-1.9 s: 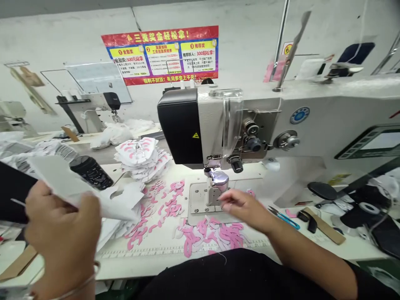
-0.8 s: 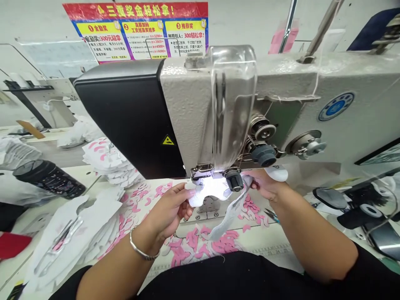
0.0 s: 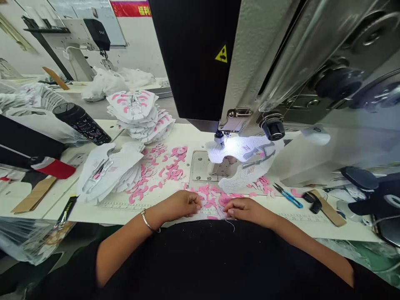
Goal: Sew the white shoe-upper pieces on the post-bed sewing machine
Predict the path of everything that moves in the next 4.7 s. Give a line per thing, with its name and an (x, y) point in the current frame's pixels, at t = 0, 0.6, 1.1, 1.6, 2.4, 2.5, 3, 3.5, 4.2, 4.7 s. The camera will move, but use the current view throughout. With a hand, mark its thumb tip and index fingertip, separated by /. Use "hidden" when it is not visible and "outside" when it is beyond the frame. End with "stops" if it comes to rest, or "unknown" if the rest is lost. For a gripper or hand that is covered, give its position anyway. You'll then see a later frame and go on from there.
white shoe-upper piece: (244, 154) (244, 154) (244, 154) (244, 154) (244, 154) (244, 154) (244, 154) (244, 154) (236, 146) (222, 154)
small pink curved applique: hidden hidden hidden hidden hidden hidden (202, 192) (205, 187) (216, 154) (218, 158)
left hand: (203, 208)/(200, 210) (200, 188)/(199, 188) (200, 188)/(201, 187) (200, 187)/(199, 187) (200, 187)/(198, 188) (200, 186)/(198, 188) (197, 192)/(196, 195) (203, 189)/(200, 189) (220, 143)/(212, 148) (220, 149)/(215, 153)
right hand: (228, 211)/(225, 213) (225, 200)/(221, 203) (230, 208)/(227, 211) (227, 209)/(224, 211) (227, 212)/(223, 214) (226, 212)/(222, 214) (207, 193)/(207, 192) (208, 189)/(213, 195) (229, 161)/(224, 153) (232, 160)/(225, 159)

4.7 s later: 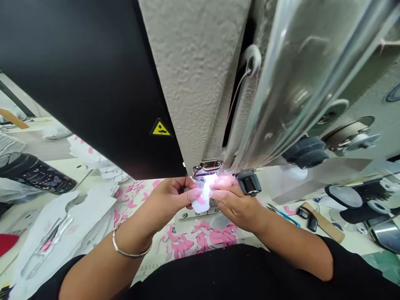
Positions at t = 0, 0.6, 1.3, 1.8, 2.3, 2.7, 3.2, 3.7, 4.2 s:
small pink curved applique: (201, 200) (202, 200) (204, 201) (205, 200) (204, 197) (204, 195) (206, 191) stops
left hand: (202, 191)/(197, 194) (204, 193)/(198, 194) (205, 192)/(198, 194) (205, 191)/(197, 194) (204, 190)/(199, 191) (208, 187)/(202, 187) (208, 185)/(207, 191) (207, 185)/(204, 190) (209, 185)/(201, 182)

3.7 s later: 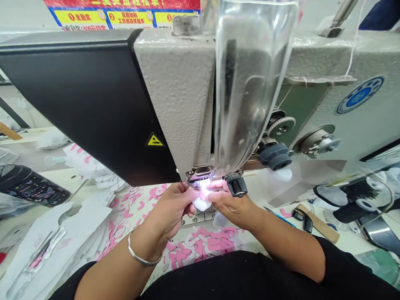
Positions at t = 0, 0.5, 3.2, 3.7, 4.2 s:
white shoe-upper piece: (204, 197) (204, 197) (215, 179) (214, 201) (208, 200)
right hand: (212, 200)/(205, 201) (212, 199)/(206, 200) (212, 195)/(203, 185) (210, 194)/(204, 187) (221, 191)/(205, 188)

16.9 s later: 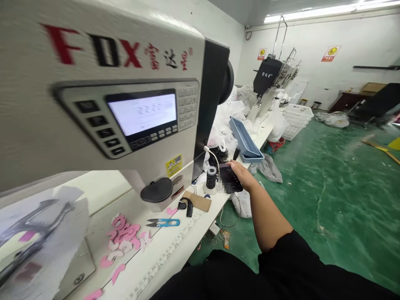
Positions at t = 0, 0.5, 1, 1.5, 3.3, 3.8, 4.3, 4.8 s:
white shoe-upper piece: hidden (10, 268) (3, 280) outside outside outside (8, 282) (43, 260)
black smartphone: (230, 178) (222, 199) (222, 199) (222, 199) (222, 199) (222, 199) (222, 199) hidden

